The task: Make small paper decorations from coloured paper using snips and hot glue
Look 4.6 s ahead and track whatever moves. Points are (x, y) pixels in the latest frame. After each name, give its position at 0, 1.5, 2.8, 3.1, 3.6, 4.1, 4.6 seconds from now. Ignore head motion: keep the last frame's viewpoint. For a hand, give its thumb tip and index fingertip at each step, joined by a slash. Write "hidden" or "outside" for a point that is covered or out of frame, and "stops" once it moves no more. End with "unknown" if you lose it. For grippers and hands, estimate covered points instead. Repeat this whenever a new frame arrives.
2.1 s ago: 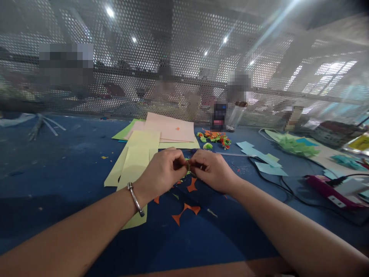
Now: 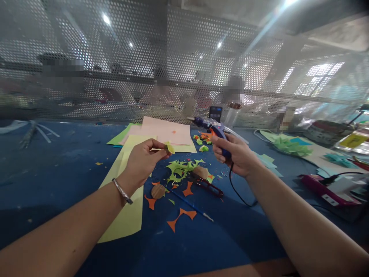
blue hot glue gun: (213, 129) (203, 139) (203, 138) stops
right hand: (211, 138)/(216, 142) (206, 154)/(207, 154) (207, 153)/(208, 154) (207, 153)/(207, 153) (207, 153)/(210, 155) stops

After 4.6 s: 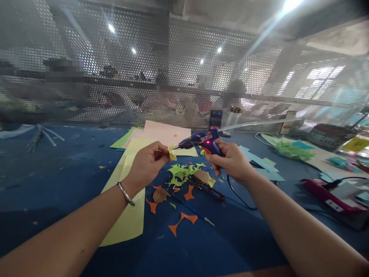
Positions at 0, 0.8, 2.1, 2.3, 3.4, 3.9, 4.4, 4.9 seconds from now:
small yellow paper flower: (172, 152) (171, 151) (163, 143) (164, 144) (172, 151) (173, 151) (178, 160) (182, 163)
blue hot glue gun: (205, 141) (204, 143) (204, 144) (206, 152) (201, 165) (201, 165) hidden hidden
left hand: (172, 158)/(170, 155) (170, 156)/(169, 154) (163, 149)/(161, 146) (164, 150)/(162, 148) (171, 156)/(170, 155) (171, 157)/(170, 154) (173, 164)/(175, 163) (177, 167)/(178, 166)
right hand: (206, 158)/(212, 159) (208, 159)/(214, 162) (205, 158)/(211, 160) (206, 158)/(208, 165) (181, 187)/(177, 187) (181, 185)/(177, 186) (190, 168)/(186, 169) (191, 164)/(188, 166)

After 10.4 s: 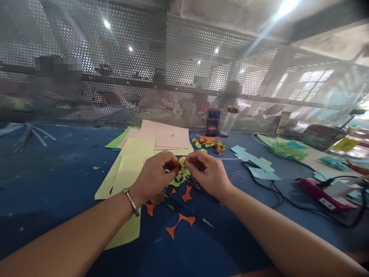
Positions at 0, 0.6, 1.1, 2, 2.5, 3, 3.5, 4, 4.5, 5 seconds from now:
small yellow paper flower: (182, 162) (182, 161) (180, 159) (204, 141) (214, 139) (215, 140) (215, 140) (215, 140) hidden hidden
blue hot glue gun: hidden hidden hidden (191, 161) (191, 161) (191, 161) (200, 162) (211, 154) (209, 142) (220, 153)
left hand: (177, 168)/(179, 169) (177, 167)/(179, 168) (176, 165)/(176, 165) (171, 163)/(169, 158) (168, 161)/(169, 160) (171, 170)/(170, 166) (175, 164)/(174, 165) (197, 196)/(196, 199) (192, 186)/(193, 191) (182, 176)/(183, 181)
right hand: (188, 164)/(186, 164) (188, 165)/(187, 166) (188, 165)/(186, 157) (206, 143)/(207, 147) (216, 141)/(216, 144) (197, 171)/(203, 174) (206, 169)/(218, 172) (215, 161)/(223, 166) (215, 151)/(223, 155) (224, 157)/(234, 160)

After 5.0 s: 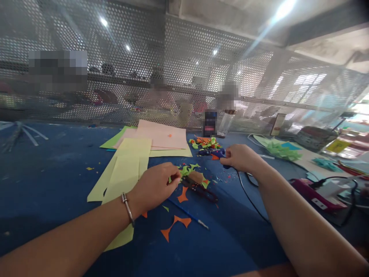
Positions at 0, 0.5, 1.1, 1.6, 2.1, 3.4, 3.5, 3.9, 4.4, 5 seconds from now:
blue hot glue gun: (217, 154) hidden hidden (234, 164) stops
dark red snips: (203, 192) (203, 192) (203, 192) (203, 192) (205, 195) (191, 194) (192, 192) (192, 189) (174, 185) (165, 185)
thin blue pen: (187, 213) (187, 213) (187, 213) (187, 213) (187, 213) (172, 157) (169, 155) (171, 169) (143, 140) (148, 135)
round brown cardboard template: (153, 199) (153, 199) (153, 199) (153, 199) (153, 199) (153, 199) (153, 199) (166, 191) (157, 153) (160, 144)
pile of green paper scraps: (184, 171) (184, 171) (184, 171) (184, 171) (184, 171) (184, 171) (184, 171) (184, 171) (159, 174) (158, 173)
left hand: (178, 177)/(179, 182) (179, 178)/(181, 183) (176, 169)/(177, 172) (181, 171)/(183, 168) unknown

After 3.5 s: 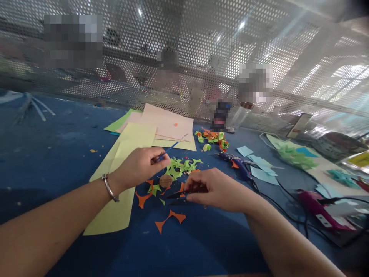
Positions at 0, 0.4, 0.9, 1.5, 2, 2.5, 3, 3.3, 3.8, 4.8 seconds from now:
dark red snips: (189, 192) (189, 189) (164, 184) (154, 182) (168, 169) (185, 154) (200, 159) (199, 151) (198, 143) (209, 135)
thin blue pen: (170, 148) (171, 163) (134, 131) (142, 124) (129, 126) (129, 122) (133, 122) (134, 121) stops
round brown cardboard template: (166, 181) (163, 184) (152, 147) (158, 136) (146, 138) (146, 136) (148, 137) stops
pile of green paper scraps: (180, 167) (180, 167) (166, 171) (166, 170) (166, 171) (182, 165) (188, 162) (185, 162) (183, 159) (195, 157)
orange paper scrap: (142, 199) (142, 199) (142, 199) (142, 199) (156, 185) (193, 176) hidden hidden hidden hidden
left hand: (171, 164)/(167, 166) (170, 185)/(164, 179) (156, 137)/(151, 147) (161, 128)/(155, 136) (148, 130)/(144, 138) (149, 129)/(143, 136) (151, 130)/(146, 137) stops
right hand: (189, 200)/(189, 199) (188, 196)/(185, 192) (163, 189)/(161, 184) (148, 189)/(146, 187) (167, 170)/(165, 170) (179, 156)/(180, 156) (195, 161)/(197, 161) (193, 151)/(196, 151) (193, 144)/(195, 144) (202, 138)/(205, 137)

